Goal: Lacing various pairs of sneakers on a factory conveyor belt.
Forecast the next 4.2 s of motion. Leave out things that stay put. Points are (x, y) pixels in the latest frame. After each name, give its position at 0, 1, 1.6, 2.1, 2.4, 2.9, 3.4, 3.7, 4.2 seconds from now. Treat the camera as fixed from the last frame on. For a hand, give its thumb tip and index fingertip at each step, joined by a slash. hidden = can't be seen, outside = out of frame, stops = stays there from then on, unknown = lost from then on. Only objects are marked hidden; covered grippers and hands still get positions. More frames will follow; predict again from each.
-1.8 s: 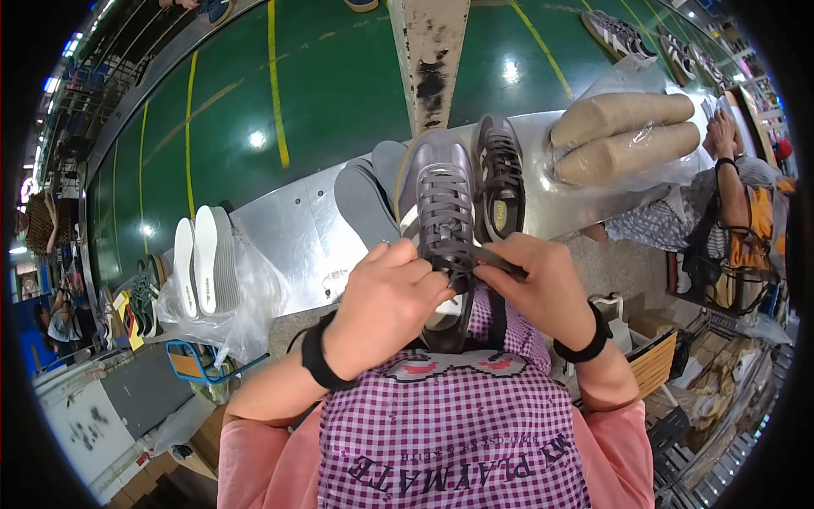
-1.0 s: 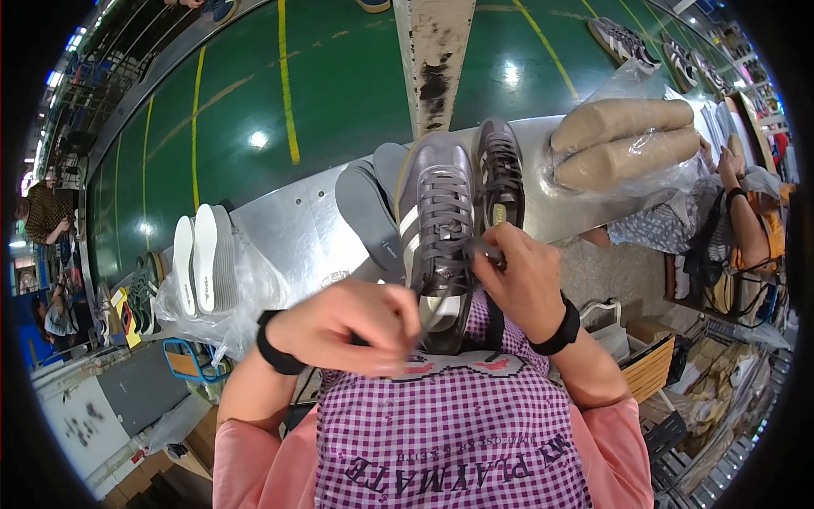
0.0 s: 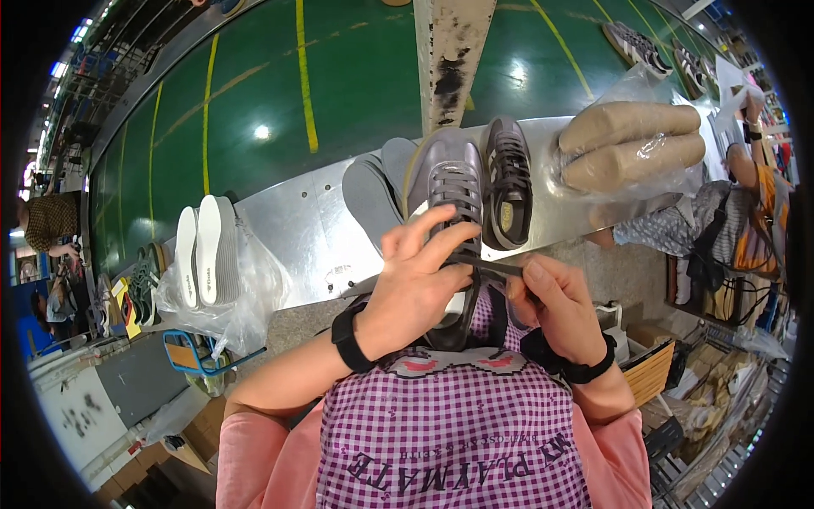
grey sneaker with white stripes: (450, 223) (448, 234) (457, 230) (469, 222) (468, 231) (527, 233) (599, 133) outside outside
grey sneaker with white stripes: (507, 181) (507, 181) (507, 181) (507, 181) (514, 175) (565, 246) (601, 211) (587, 63) (567, 29)
left hand: (459, 287)/(465, 273) (512, 388)/(525, 356) (447, 339)/(441, 330) (450, 291)/(452, 281) (427, 310)/(404, 225) (474, 286)/(443, 214) (514, 226)/(507, 180) (474, 103)/(349, 39) (446, 99)/(360, 50)
right hand: (529, 267)/(515, 298) (713, 301)/(682, 328) (482, 393)/(478, 372) (480, 282)/(495, 271) (497, 237)/(507, 214) (526, 298)/(542, 264) (568, 249)/(566, 222) (594, 74)/(584, 54) (558, 50)/(549, 50)

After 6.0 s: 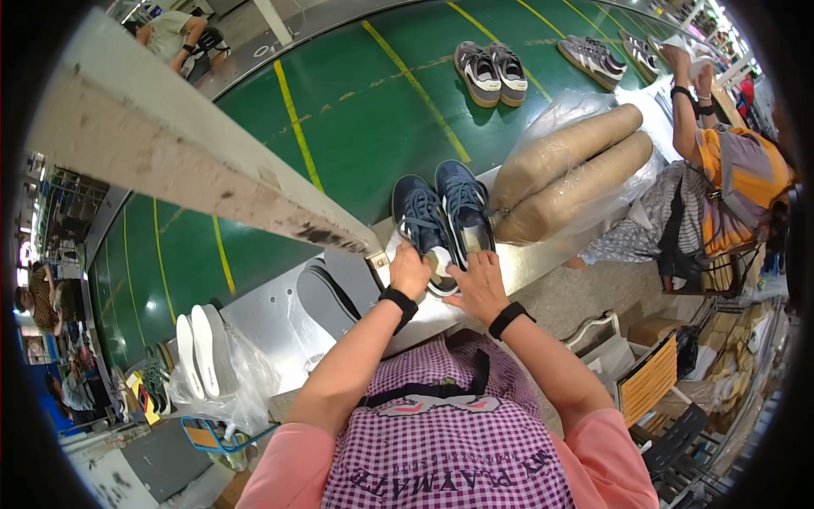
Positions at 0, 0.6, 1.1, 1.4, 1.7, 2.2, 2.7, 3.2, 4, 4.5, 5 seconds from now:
navy sneaker with white stripes: (422, 230) (384, 301) (399, 311) (395, 315) (405, 311) (409, 314) (399, 312) (408, 312) (397, 313) stops
left hand: (427, 258)/(405, 238) (378, 376)/(346, 336) (378, 364)/(321, 305) (364, 404)/(364, 382) (352, 326)/(346, 314) (360, 325)/(352, 318) (359, 344)/(340, 320) (363, 354)/(354, 342) (373, 391)/(374, 374) (382, 392)/(372, 376) (381, 393)/(372, 384)
right hand: (452, 299)/(452, 270) (410, 378)/(413, 318) (393, 322)/(399, 271) (421, 414)/(415, 399) (383, 311)/(379, 297) (377, 314)/(377, 296) (383, 337)/(381, 325) (393, 326)/(383, 315) (384, 350)/(402, 333) (414, 297)/(425, 298) (391, 332)/(405, 324)

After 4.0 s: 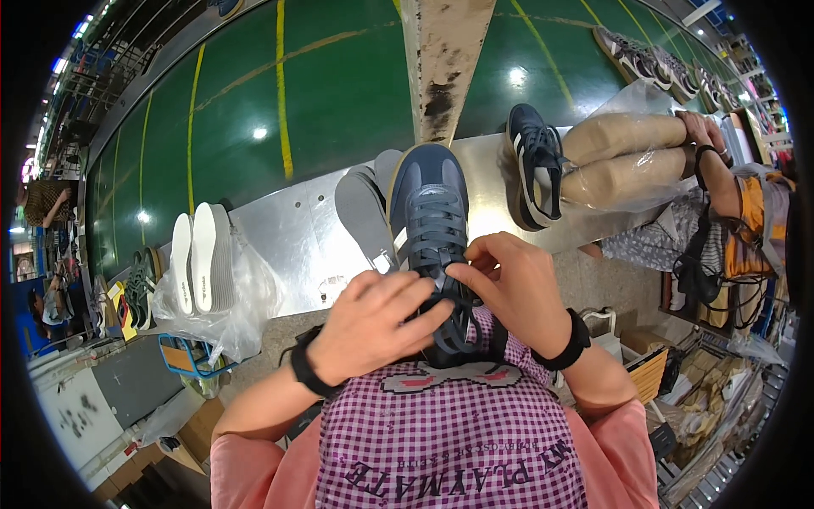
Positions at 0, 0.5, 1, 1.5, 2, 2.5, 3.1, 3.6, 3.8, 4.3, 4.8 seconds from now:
left hand: (427, 320)/(436, 299) (436, 323)/(431, 302) (431, 326)/(425, 312) (414, 308)/(414, 291) (414, 319)/(400, 313) (423, 371)/(415, 363) (357, 270)/(352, 250) (422, 321)/(420, 305) (416, 325)/(419, 316) (421, 346)/(408, 338) (405, 370)/(386, 369)
right hand: (455, 271)/(477, 255) (513, 212)/(520, 218) (466, 251)/(480, 246) (480, 331)/(471, 321) (460, 284)/(461, 275) (445, 298)/(466, 298) (526, 251)/(513, 244) (463, 322)/(468, 305) (453, 318)/(466, 308) (483, 318)/(483, 326) (482, 335)/(470, 337)

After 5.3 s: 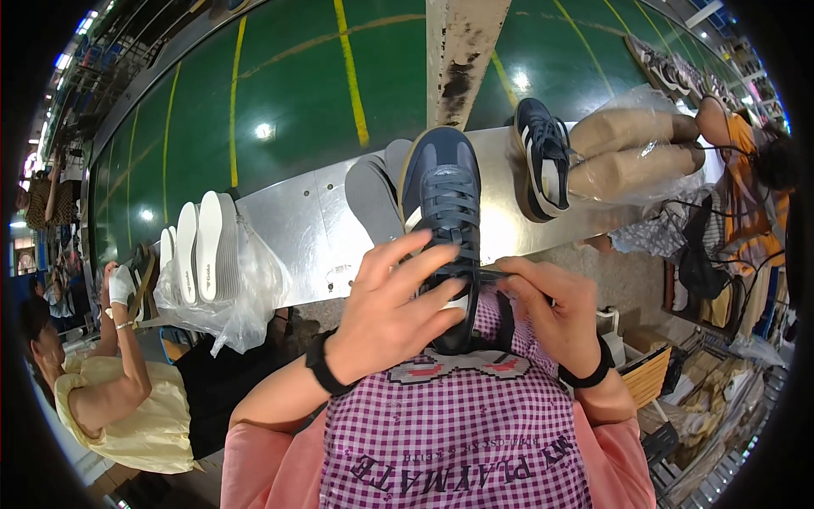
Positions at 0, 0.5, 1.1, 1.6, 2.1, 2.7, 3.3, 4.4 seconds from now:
navy sneaker with white stripes: (444, 230) (446, 230) (442, 234) (441, 239) (445, 236) (453, 237) (451, 235) (316, 214)
left hand: (440, 314)/(442, 294) (397, 360)/(411, 340) (418, 277)/(418, 259) (402, 264)/(408, 230) (528, 445)/(537, 421) (446, 281)/(447, 266) (439, 288)/(420, 243) (364, 262)/(333, 222)
right hand: (516, 288)/(507, 277) (460, 315)/(454, 290) (440, 292)/(447, 279) (603, 348)/(597, 347) (493, 304)/(480, 328) (505, 319)/(513, 319) (470, 301)/(491, 239) (550, 194)/(560, 179)

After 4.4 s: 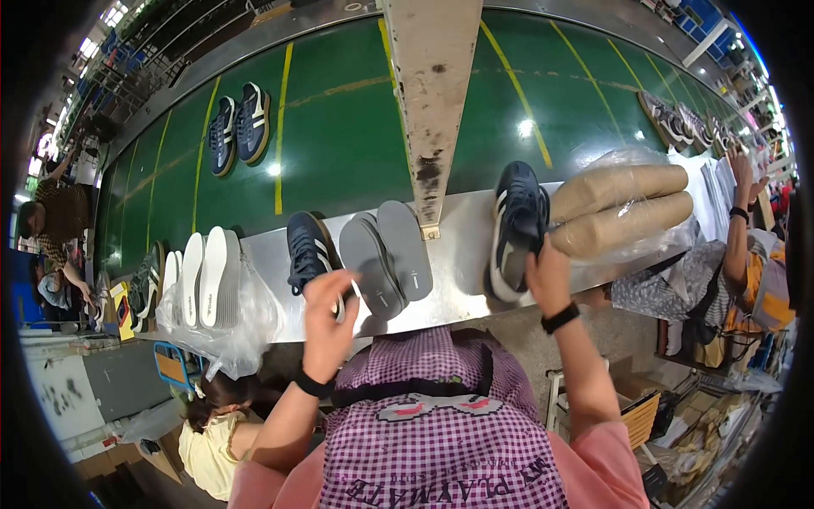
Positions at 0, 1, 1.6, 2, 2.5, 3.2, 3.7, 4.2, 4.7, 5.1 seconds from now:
navy sneaker with white stripes: (518, 229) (417, 299) (405, 293) (410, 298) stops
left hand: (350, 311)/(325, 274) (414, 346)/(417, 332) (403, 361)/(405, 339) (399, 269)/(397, 255) (405, 277)/(403, 271) (402, 295)/(393, 273) (402, 286)/(394, 286) (393, 300)/(397, 298) (418, 358)/(428, 348) (409, 357)/(410, 350)
right hand: (530, 254)/(540, 240) (431, 348)/(452, 314) (442, 352)/(432, 336) (432, 255)/(433, 246) (425, 299)/(443, 278) (433, 286)/(433, 275) (419, 327)/(442, 298) (426, 328)/(440, 312) (438, 298)/(452, 297) (440, 290)/(454, 299)

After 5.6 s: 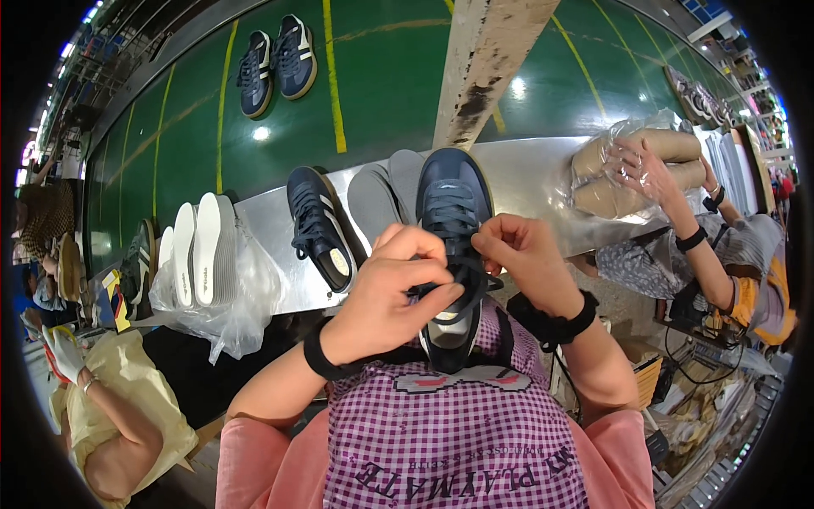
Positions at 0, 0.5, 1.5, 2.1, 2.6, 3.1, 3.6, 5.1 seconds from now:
left hand: (445, 295)/(437, 285) (428, 253)/(409, 252) (409, 267)/(409, 277) (422, 310)/(417, 295) (425, 324)/(399, 331) (332, 279)/(343, 285) (452, 318)/(453, 292) (494, 416)/(524, 387)
right hand: (479, 234)/(479, 253) (462, 279)/(482, 272) (483, 276)/(488, 258) (501, 292)/(493, 294) (497, 298)/(482, 315) (509, 283)/(491, 301) (513, 273)/(495, 303) (633, 436)/(621, 450)

